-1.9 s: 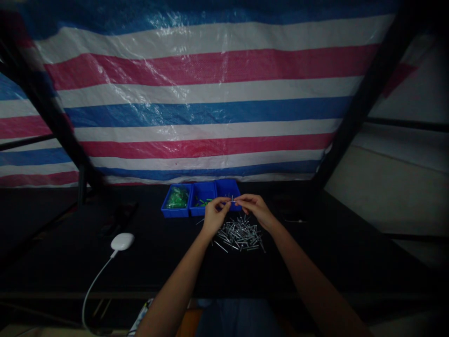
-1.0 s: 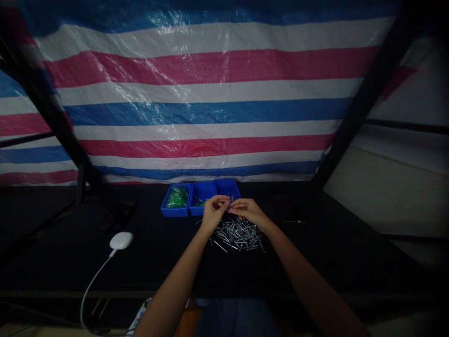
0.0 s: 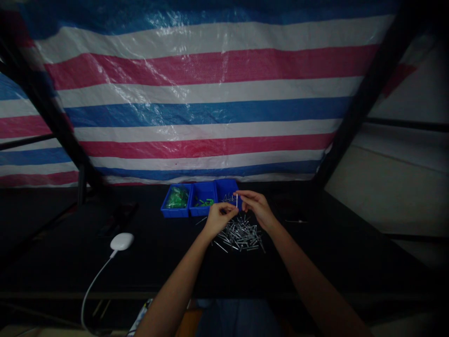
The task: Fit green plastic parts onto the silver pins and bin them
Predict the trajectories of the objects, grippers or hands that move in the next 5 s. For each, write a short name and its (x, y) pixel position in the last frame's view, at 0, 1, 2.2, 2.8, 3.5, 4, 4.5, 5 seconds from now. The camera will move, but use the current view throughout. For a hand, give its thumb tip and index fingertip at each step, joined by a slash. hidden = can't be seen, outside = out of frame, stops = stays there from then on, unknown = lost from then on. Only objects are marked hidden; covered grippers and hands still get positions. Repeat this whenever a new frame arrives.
silver pin: hidden hidden hidden hidden (241, 217) (239, 205) (238, 202) (234, 200)
left hand: (239, 211)/(238, 212) (224, 198)/(224, 197) (223, 198)/(223, 197) (225, 199)/(225, 199) (227, 200)/(228, 202) (235, 209)/(237, 208) (235, 209)/(237, 208) (229, 202)/(230, 200)
right hand: (242, 198)/(236, 194) (238, 200)/(237, 199) (243, 220)/(240, 214) (242, 224)/(237, 214) (240, 213)/(242, 213) (240, 202)/(241, 203) (241, 200)/(241, 200) (239, 203)/(239, 203)

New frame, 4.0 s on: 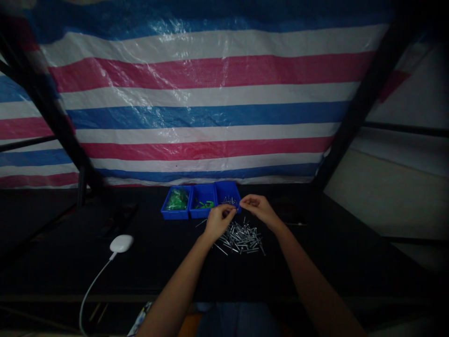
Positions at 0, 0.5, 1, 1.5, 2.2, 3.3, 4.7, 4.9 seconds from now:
left hand: (235, 211)/(237, 210) (236, 211)/(237, 211) (229, 204)/(230, 202) (230, 204)/(230, 202) (238, 210)/(235, 207) (239, 213)/(235, 211) (232, 206)/(231, 202) (228, 206)/(229, 200)
right hand: (241, 204)/(241, 205) (241, 202)/(241, 203) (240, 205)/(239, 205) (240, 205)/(239, 206) (240, 204)/(237, 200) (241, 200)/(238, 199) (234, 218)/(235, 215) (234, 217)/(235, 213)

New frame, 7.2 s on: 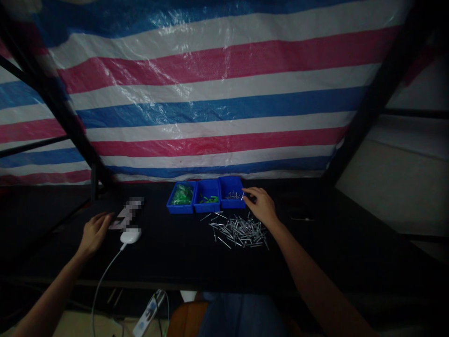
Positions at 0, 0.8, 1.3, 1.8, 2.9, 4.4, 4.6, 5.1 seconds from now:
silver pin: (243, 196) (242, 194) (236, 201) (235, 203) (228, 201) (226, 207) stops
left hand: (111, 216)/(114, 215) (131, 206)/(133, 206) (201, 223)/(201, 219) (204, 220)/(204, 219) (222, 202)/(223, 197) (224, 202)/(225, 199) (225, 203)/(225, 199) (230, 207)/(228, 203)
right hand: (246, 197)/(242, 191) (245, 197)/(242, 192) (240, 205)/(236, 202) (239, 206)/(235, 204) (235, 203)/(232, 205) (226, 215)/(227, 220) stops

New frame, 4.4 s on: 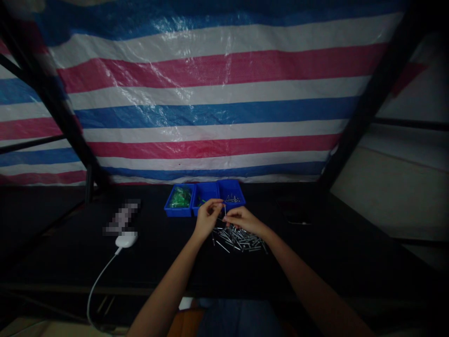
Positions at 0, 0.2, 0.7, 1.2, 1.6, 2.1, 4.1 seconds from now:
silver pin: (224, 211) (224, 211) (227, 213) (233, 206) (232, 205) (232, 206) (235, 202)
left hand: (223, 206)/(224, 202) (224, 206)/(224, 202) (229, 211)/(227, 207) (232, 214)/(233, 216) (232, 215)/(233, 216) (229, 212)/(229, 212) (121, 211)/(118, 213)
right hand: (224, 218)/(225, 224) (224, 219)/(227, 225) (225, 219)/(227, 223) (236, 203)/(231, 198) (237, 202)/(231, 198) (237, 203)/(235, 204) (236, 205)/(236, 202)

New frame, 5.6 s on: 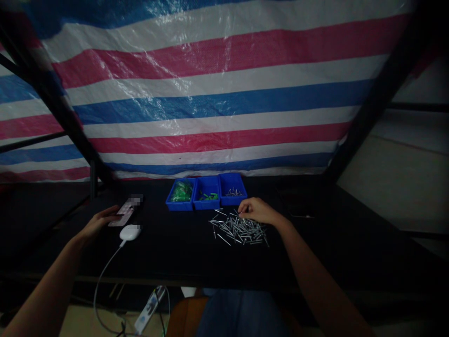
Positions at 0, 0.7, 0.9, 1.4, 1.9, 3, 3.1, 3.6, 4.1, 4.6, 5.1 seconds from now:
silver pin: (239, 214) (239, 208) (239, 208) (238, 207) (237, 203) (238, 197) (236, 196) (233, 195) (234, 196) (237, 198) (238, 198)
left hand: (121, 216)/(120, 208) (125, 211)/(119, 207) (128, 210)/(120, 206) (122, 213)/(120, 208) (122, 198)/(117, 197) (240, 203)/(240, 203) (237, 201)/(237, 202) (230, 195)/(230, 198) (231, 196)/(231, 201) (238, 205)/(240, 208) (239, 206)/(239, 208)
right hand: (241, 217)/(240, 214) (240, 206)/(238, 204) (239, 206)/(238, 204) (239, 206)/(237, 204) (237, 204)/(237, 201) (241, 196)/(238, 193) (241, 196)/(239, 193) (239, 199)/(239, 197) (238, 199)/(238, 198) (240, 197)/(237, 194) (242, 194)/(239, 191)

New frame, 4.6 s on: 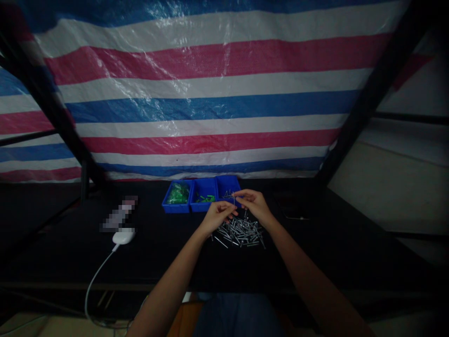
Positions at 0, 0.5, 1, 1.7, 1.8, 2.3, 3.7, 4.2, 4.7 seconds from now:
silver pin: (234, 200) (235, 200) (236, 201) (241, 193) (240, 194) (236, 200) hidden hidden hidden
right hand: (237, 199)/(234, 196) (239, 197)/(236, 194) (238, 197)/(235, 196) (243, 193)/(242, 192) (242, 194)/(241, 193) (238, 200)/(235, 199) (236, 217)/(236, 216) stops

